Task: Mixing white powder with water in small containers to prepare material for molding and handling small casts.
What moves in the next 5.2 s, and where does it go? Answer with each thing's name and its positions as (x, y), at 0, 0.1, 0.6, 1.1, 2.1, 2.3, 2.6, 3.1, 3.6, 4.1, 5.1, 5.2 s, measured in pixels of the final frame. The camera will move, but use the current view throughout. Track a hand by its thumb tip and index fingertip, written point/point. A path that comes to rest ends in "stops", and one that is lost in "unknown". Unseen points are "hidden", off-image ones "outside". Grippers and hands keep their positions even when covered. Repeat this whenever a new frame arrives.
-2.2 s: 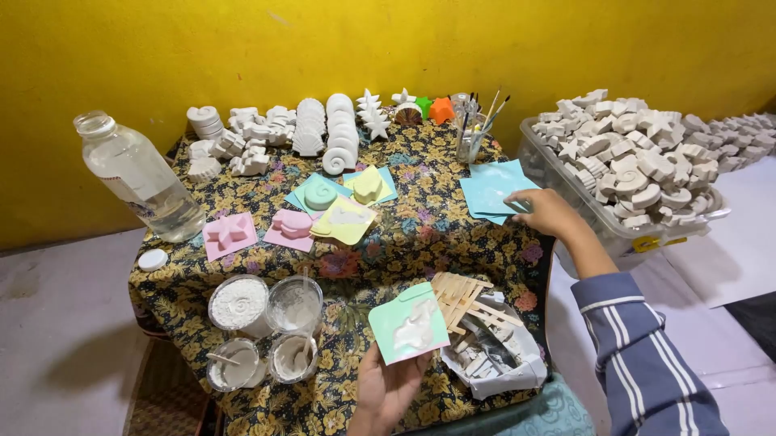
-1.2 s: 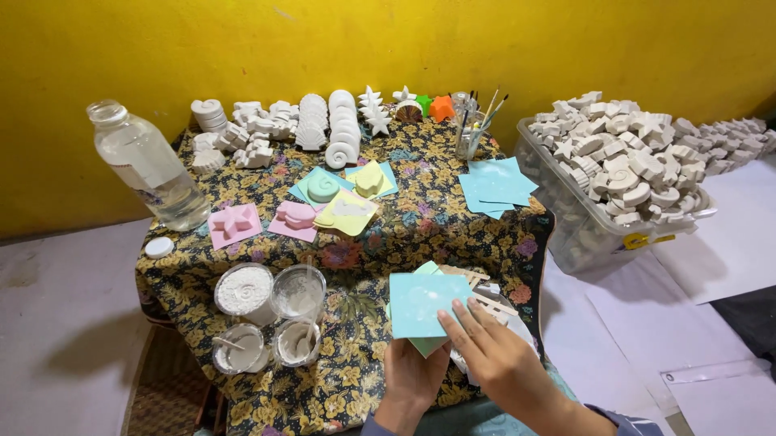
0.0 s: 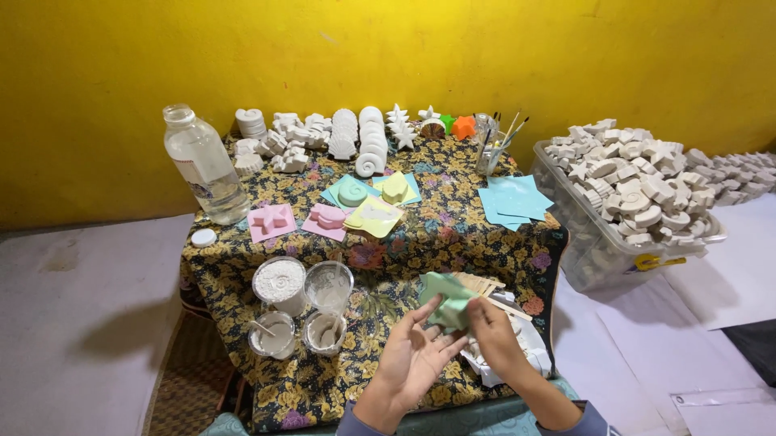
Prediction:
green silicone mold: (446, 300) (450, 301) (391, 315) (298, 181) (303, 191) (304, 192) (291, 189) stops
blue square sheet: (432, 303) (424, 294) (390, 337) (278, 188) (292, 195) (295, 200) (280, 188) stops
pink oblong-shape mold: (327, 219) (327, 219) (327, 219) (327, 219) (327, 219) (327, 219) (327, 219) (304, 228) (296, 219) stops
small plastic mixing cup: (324, 333) (324, 333) (324, 333) (324, 333) (324, 333) (324, 333) (324, 333) (324, 333) (324, 333) (324, 333) (339, 327) (326, 321)
left hand: (428, 306)/(441, 297) (421, 309)/(429, 298) (368, 324)/(384, 330) (287, 193)/(287, 202) (275, 221)/(264, 209) (274, 223)/(265, 210) (271, 225)/(255, 213) (270, 233)/(249, 231) (261, 226)/(237, 228) (337, 377)/(326, 384) (364, 332)/(331, 313) (358, 332)/(301, 311)
right hand: (471, 303)/(447, 296) (479, 295)/(454, 304) (424, 286)/(400, 299) (308, 166)/(321, 171) (297, 174)/(311, 171) (302, 183)/(310, 169) (302, 191)/(313, 179) (298, 226)/(307, 213) (292, 224)/(291, 201) (353, 345)/(354, 311) (332, 279)/(334, 280) (332, 279)/(332, 279)

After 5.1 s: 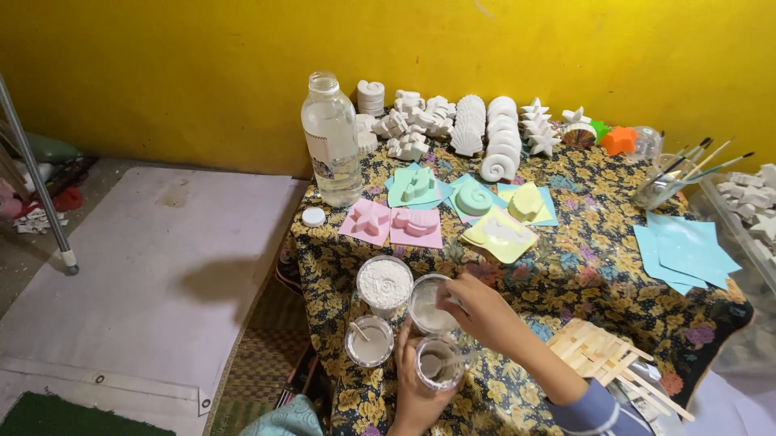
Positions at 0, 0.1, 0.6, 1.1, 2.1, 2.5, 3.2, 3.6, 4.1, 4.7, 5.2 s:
small plastic mixing cup: (439, 363) (437, 365) (450, 362) (450, 356) (432, 356) (431, 360) (431, 378) (426, 368) (425, 364) (424, 359) (430, 363)
clear plastic spoon: (439, 294) (439, 299) (447, 307) (461, 289) (453, 376) (460, 296) (422, 266) (424, 262) (421, 263) (451, 296) (450, 381)
plaster-coated plastic spoon: (452, 362) (452, 362) (452, 362) (452, 362) (448, 354) (442, 358) (440, 376) (436, 364) (435, 359) (429, 357) (441, 355)
left hand: (462, 372)/(428, 339) (465, 381)/(406, 340) (467, 379)/(434, 331) (475, 370)/(444, 327) (454, 365)/(398, 318) (456, 366)/(422, 332) (455, 391)/(431, 350) (452, 379)/(424, 344) (449, 379)/(421, 345) (447, 369)/(419, 338) (440, 383)/(424, 343)
right hand: (442, 307)/(444, 308) (445, 309)/(446, 310) (446, 319)/(453, 316) (457, 292)/(462, 300) (465, 405)/(462, 401) (481, 295)/(473, 289) (430, 258)/(436, 266) (438, 250)/(440, 255) (445, 245)/(446, 254) (482, 280)/(484, 284) (461, 409)/(453, 403)

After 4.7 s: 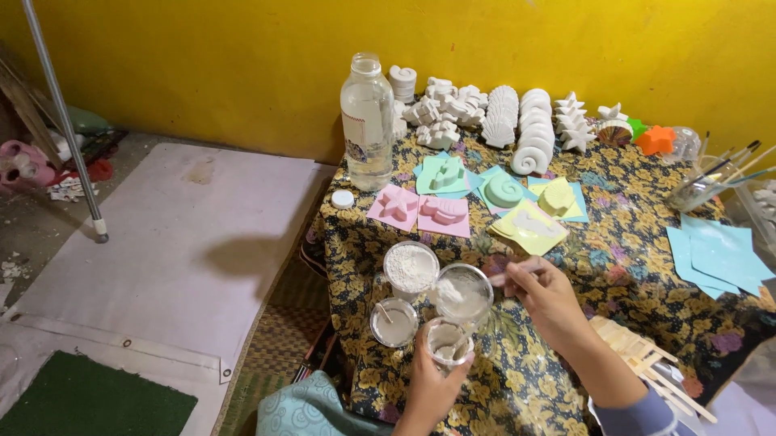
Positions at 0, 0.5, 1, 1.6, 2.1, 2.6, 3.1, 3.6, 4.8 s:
clear plastic spoon: (479, 285) (475, 367) (449, 263) (446, 262) (448, 261) (449, 259) (449, 256) (448, 255) (476, 367)
left hand: (471, 356)/(443, 324) (462, 369)/(448, 329) (478, 362)/(456, 334) (475, 363)/(453, 331) (472, 367)/(454, 336) (472, 367)/(452, 328) (473, 367)/(453, 329) (472, 367)/(448, 329) (471, 365)/(447, 330)
right hand: (512, 271)/(513, 275) (485, 394)/(478, 387) (463, 272)/(467, 273) (451, 260)/(461, 266) (453, 256)/(459, 262) (460, 248)/(467, 258) (470, 243)/(467, 248) (478, 240)/(475, 243) (492, 388)/(489, 376)

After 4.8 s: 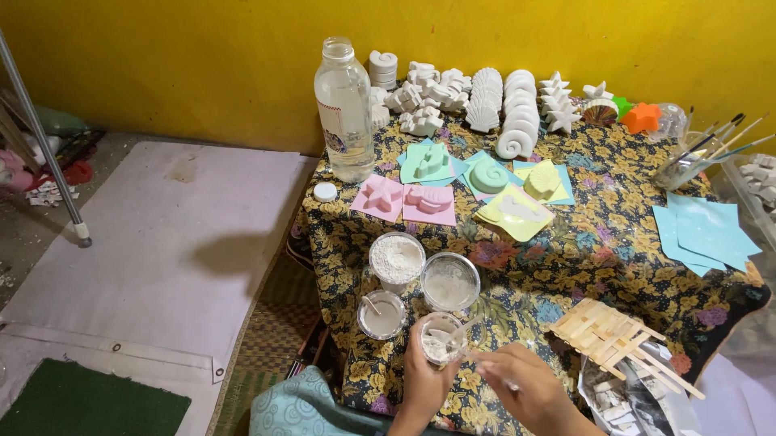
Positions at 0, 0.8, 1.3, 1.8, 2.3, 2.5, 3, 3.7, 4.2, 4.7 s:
clear plastic spoon: (463, 355) (430, 248) (436, 243) (478, 313) (485, 313) (447, 252) (420, 244) (424, 241) (421, 253) (434, 239)
left hand: (461, 352)/(435, 319) (461, 356)/(436, 318) (459, 352)/(433, 317) (463, 349)/(432, 313) (462, 356)/(434, 317) (462, 356)/(444, 325) (463, 357)/(446, 325) (457, 361)/(423, 317) stops
right hand: (479, 375)/(475, 364) (436, 251)/(444, 252) (466, 229)/(465, 234) (516, 307)/(516, 316) (518, 321)/(516, 318) (465, 257)/(472, 251) (410, 255)/(421, 225) (426, 245)/(425, 235) (434, 248)/(427, 243) (470, 218)/(458, 225)

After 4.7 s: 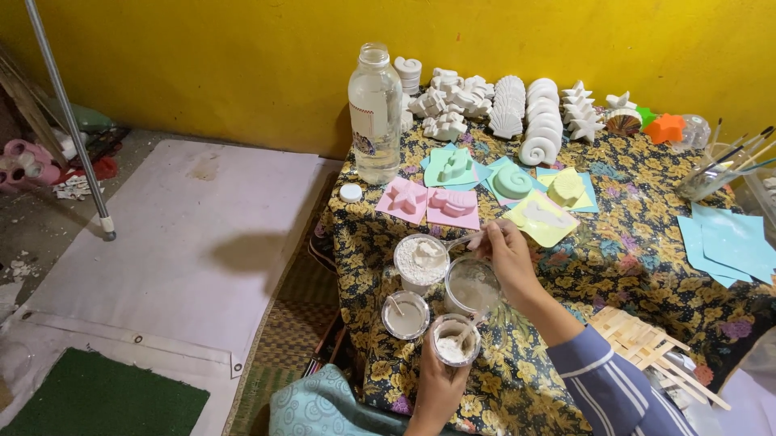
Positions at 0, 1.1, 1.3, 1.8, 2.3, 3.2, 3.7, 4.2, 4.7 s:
small plastic mixing cup: (455, 340) (459, 347) (457, 348) (460, 349) (462, 348) (480, 355) (499, 360) (511, 373) (510, 371)
clear plastic spoon: (453, 243) (436, 243) (437, 234) stops
plaster-coated plastic spoon: (467, 331) (471, 338) (471, 335) (475, 333) (476, 331) (480, 335) (492, 339) (508, 338) (508, 338)
clear water bottle: (376, 115) (376, 115) (376, 115) (374, 115) (403, 72) (576, 351) (615, 410) (605, 409) (601, 408)
left hand: (471, 364)/(439, 320) (476, 359)/(462, 332) (473, 355)/(458, 328) (472, 354)/(458, 333) (473, 354)/(462, 328) (502, 381)/(474, 337) (527, 390)/(487, 330) (534, 401)/(499, 340) (537, 401)/(500, 340)
right hand: (493, 223)/(480, 230) (447, 227)/(441, 230) (435, 185)/(469, 140) (344, 118)/(386, 78) (368, 88)/(412, 22) (569, 372)/(593, 307) outside/(578, 349) outside/(572, 355) outside/(570, 356)

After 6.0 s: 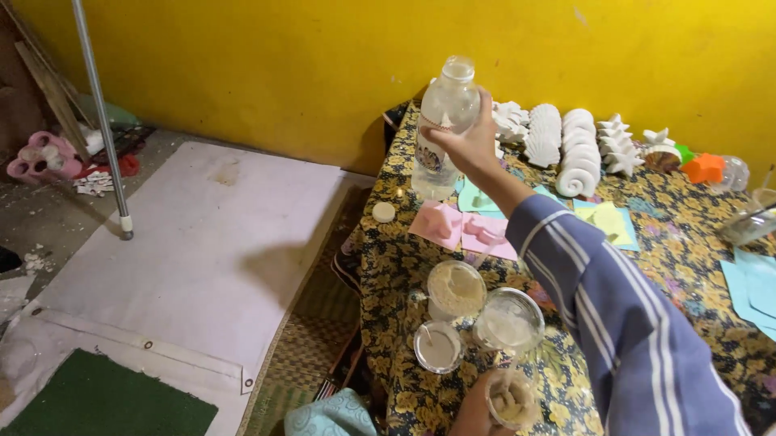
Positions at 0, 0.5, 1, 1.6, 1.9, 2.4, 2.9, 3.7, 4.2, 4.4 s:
small plastic mixing cup: (510, 398) (511, 399) (518, 403) (543, 415) (535, 408) (534, 407) (534, 406) (537, 404) (532, 404) (513, 381)
plaster-coated plastic spoon: (509, 379) (511, 378) (518, 382) (566, 416) (549, 422) (546, 417) (548, 418) (551, 413) (549, 405) hidden
left hand: (523, 418)/(511, 369) (522, 413)/(508, 372) (541, 423)/(520, 379) (568, 435)/(546, 393) (558, 428)/(536, 386) (556, 429)/(538, 387) (547, 426)/(535, 382) (559, 423)/(541, 385) (555, 425)/(529, 375) (542, 406)/(528, 373)
right hand: (418, 131)/(469, 85) (416, 133)/(468, 91) (530, 381)/(524, 338) (580, 435)/(576, 426) outside/(557, 434) (568, 426)/(555, 424) (567, 425)/(559, 425) (569, 432)/(566, 424) (555, 410)/(556, 384) (501, 384)/(508, 353)

